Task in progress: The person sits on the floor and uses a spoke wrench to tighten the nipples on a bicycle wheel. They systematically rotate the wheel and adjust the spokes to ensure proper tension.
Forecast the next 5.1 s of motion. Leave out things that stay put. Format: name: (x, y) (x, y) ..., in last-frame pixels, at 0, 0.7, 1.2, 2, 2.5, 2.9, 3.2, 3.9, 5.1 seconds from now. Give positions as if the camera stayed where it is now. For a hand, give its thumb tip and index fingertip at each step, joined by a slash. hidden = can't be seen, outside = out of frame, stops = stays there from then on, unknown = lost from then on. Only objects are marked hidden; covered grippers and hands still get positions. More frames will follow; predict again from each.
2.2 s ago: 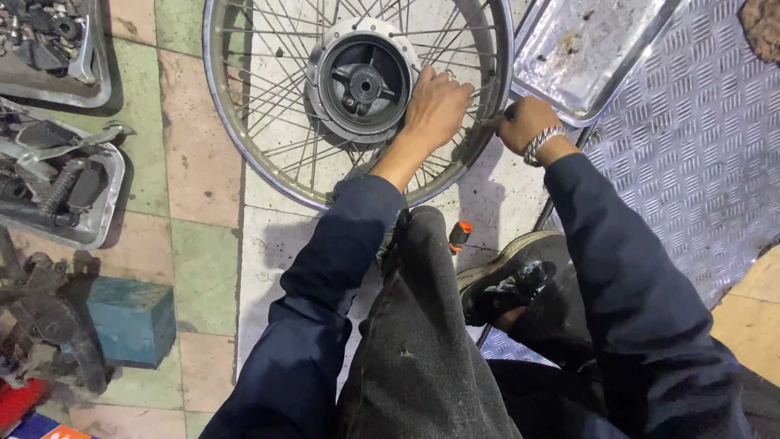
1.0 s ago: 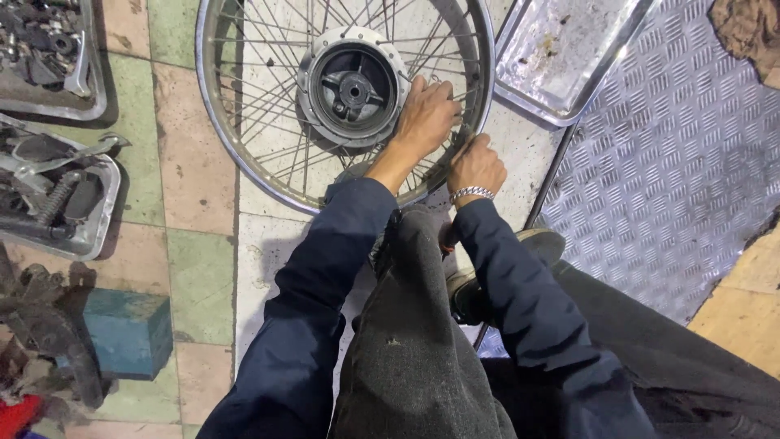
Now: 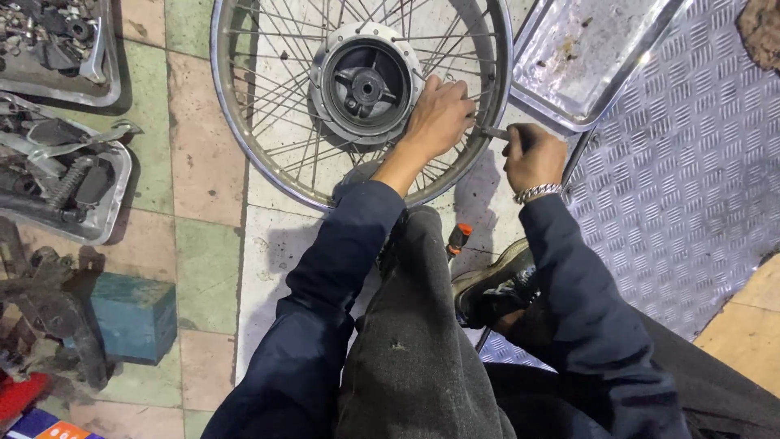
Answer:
small metal spoke wrench: (495, 133) (497, 113) (495, 122) (469, 146) (497, 130) (495, 126) (493, 126) (492, 122) (476, 143)
left hand: (478, 121)/(469, 113) (476, 132)/(479, 120) (479, 135)/(477, 123) (461, 123)/(467, 124) (463, 121)/(468, 122) (461, 122)/(483, 112) (459, 129)/(481, 117) (461, 123)/(481, 117) (463, 118)/(476, 122)
right hand: (512, 126)/(507, 132) (502, 101)/(511, 104) (504, 111)/(516, 132) (458, 161)/(460, 172) (508, 127)/(509, 144) (507, 115)/(510, 137) (504, 115)/(517, 140) (498, 113)/(515, 136) (468, 157)/(470, 168)

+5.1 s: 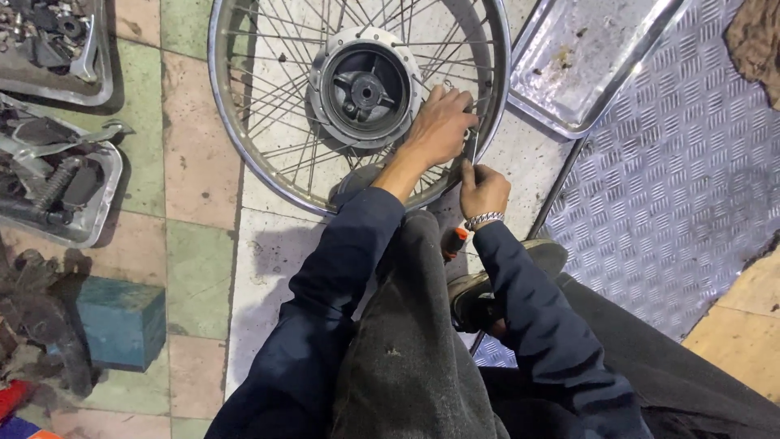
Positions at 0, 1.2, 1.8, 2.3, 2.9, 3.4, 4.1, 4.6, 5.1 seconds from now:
small metal spoke wrench: (473, 150) (491, 132) (489, 134) (490, 133) (487, 136) (467, 154) (487, 145) (487, 129) (469, 155)
right hand: (465, 164)/(466, 174) (503, 122)/(508, 142) (498, 128)/(498, 146) (502, 124)/(502, 142) (496, 132)/(498, 150) (457, 168)/(461, 184) (497, 147)/(495, 163) (501, 118)/(503, 135) (462, 170)/(467, 182)

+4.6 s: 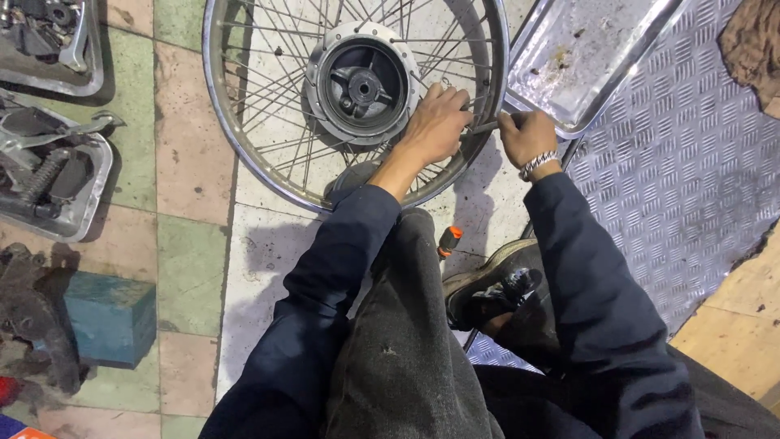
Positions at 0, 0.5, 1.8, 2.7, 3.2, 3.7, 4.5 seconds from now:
small metal spoke wrench: (487, 127) (468, 152) (507, 118) (485, 126) (480, 110) stops
left hand: (454, 129)/(466, 127) (457, 129)/(465, 126) (453, 96)/(482, 92) (452, 135)/(461, 134) (444, 129)/(451, 139) (447, 131)/(450, 141) (452, 130)/(452, 142)
right hand: (501, 115)/(503, 133) (462, 167)/(466, 179) (521, 122)/(517, 121) (498, 123)/(499, 116) (496, 100)/(489, 105) (481, 105)/(482, 105) (472, 98)/(485, 103)

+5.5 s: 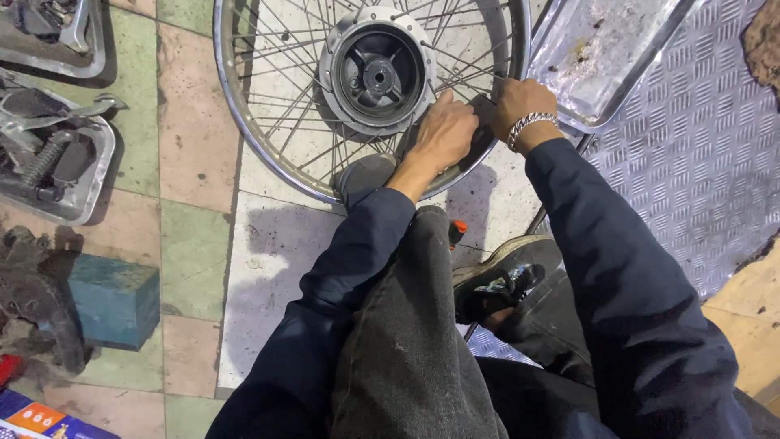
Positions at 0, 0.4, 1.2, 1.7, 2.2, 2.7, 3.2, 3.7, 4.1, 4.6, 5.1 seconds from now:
small metal spoke wrench: (494, 102) (495, 121) (485, 144) (498, 140) (495, 127) (492, 116) (490, 117) (484, 140) (482, 146) (498, 125) (497, 116)
left hand: (463, 125)/(461, 141) (471, 122)/(472, 131) (477, 128)/(471, 132) (475, 127)/(469, 132) (475, 129)/(468, 132) (471, 123)/(471, 130) stops
right hand: (494, 107)/(508, 105) (503, 121)/(509, 111) (480, 162)/(485, 166) (496, 147)/(500, 144) (507, 118)/(512, 119) (498, 101)/(500, 101) (494, 98)/(499, 100) (476, 168)/(486, 171) (475, 165)/(480, 177) (509, 121)/(511, 118) (504, 114)/(503, 102)

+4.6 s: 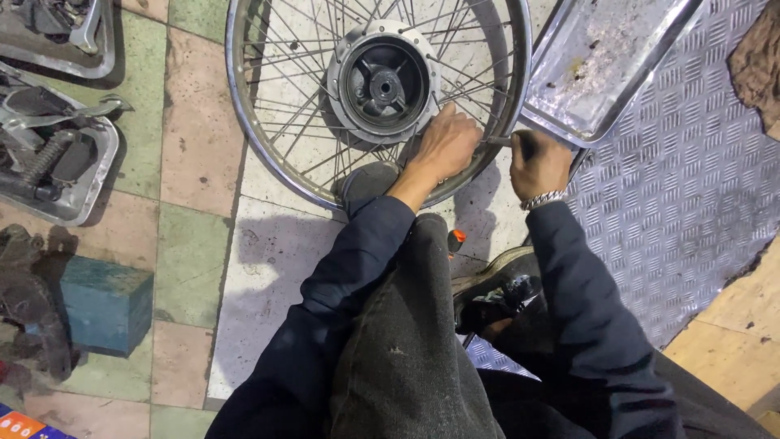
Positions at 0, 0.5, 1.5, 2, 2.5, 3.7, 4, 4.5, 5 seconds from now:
small metal spoke wrench: (501, 141) (499, 132) (474, 177) (498, 146) (492, 134) (498, 140) (498, 131) (482, 160) (490, 156)
right hand: (512, 138)/(513, 135) (506, 131)/(505, 120) (468, 192)/(477, 181) (511, 147)/(510, 144) (499, 122)/(498, 117) (509, 135)/(511, 132) (502, 125)/(502, 118) (473, 179)/(481, 174) (502, 163)/(501, 159)

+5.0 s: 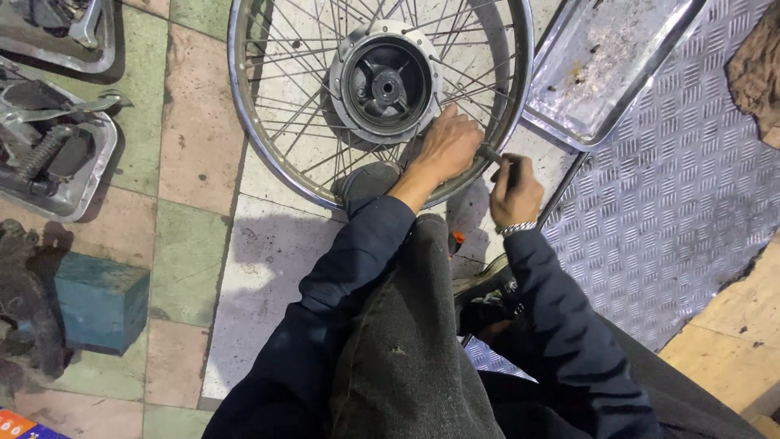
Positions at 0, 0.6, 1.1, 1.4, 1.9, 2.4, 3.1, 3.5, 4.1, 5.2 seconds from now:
small metal spoke wrench: (492, 156) (498, 135) (486, 161) (487, 163) (528, 142) (527, 130) (516, 129) (513, 123) (512, 123) (474, 181)
left hand: (481, 144)/(474, 146) (478, 142)/(474, 146) (480, 143)/(475, 147) (479, 144)/(474, 148) (488, 134)/(502, 108) (472, 152)/(488, 134) (491, 126)/(499, 120) (493, 126)/(497, 123) stops
right hand: (504, 163)/(503, 159) (504, 124)/(508, 120) (479, 180)/(490, 169) (485, 178)/(492, 168) (543, 144)/(538, 137) (543, 131)/(537, 125) (527, 125)/(524, 123) (523, 108)/(526, 103) (523, 128)/(532, 125) (478, 190)/(472, 202)

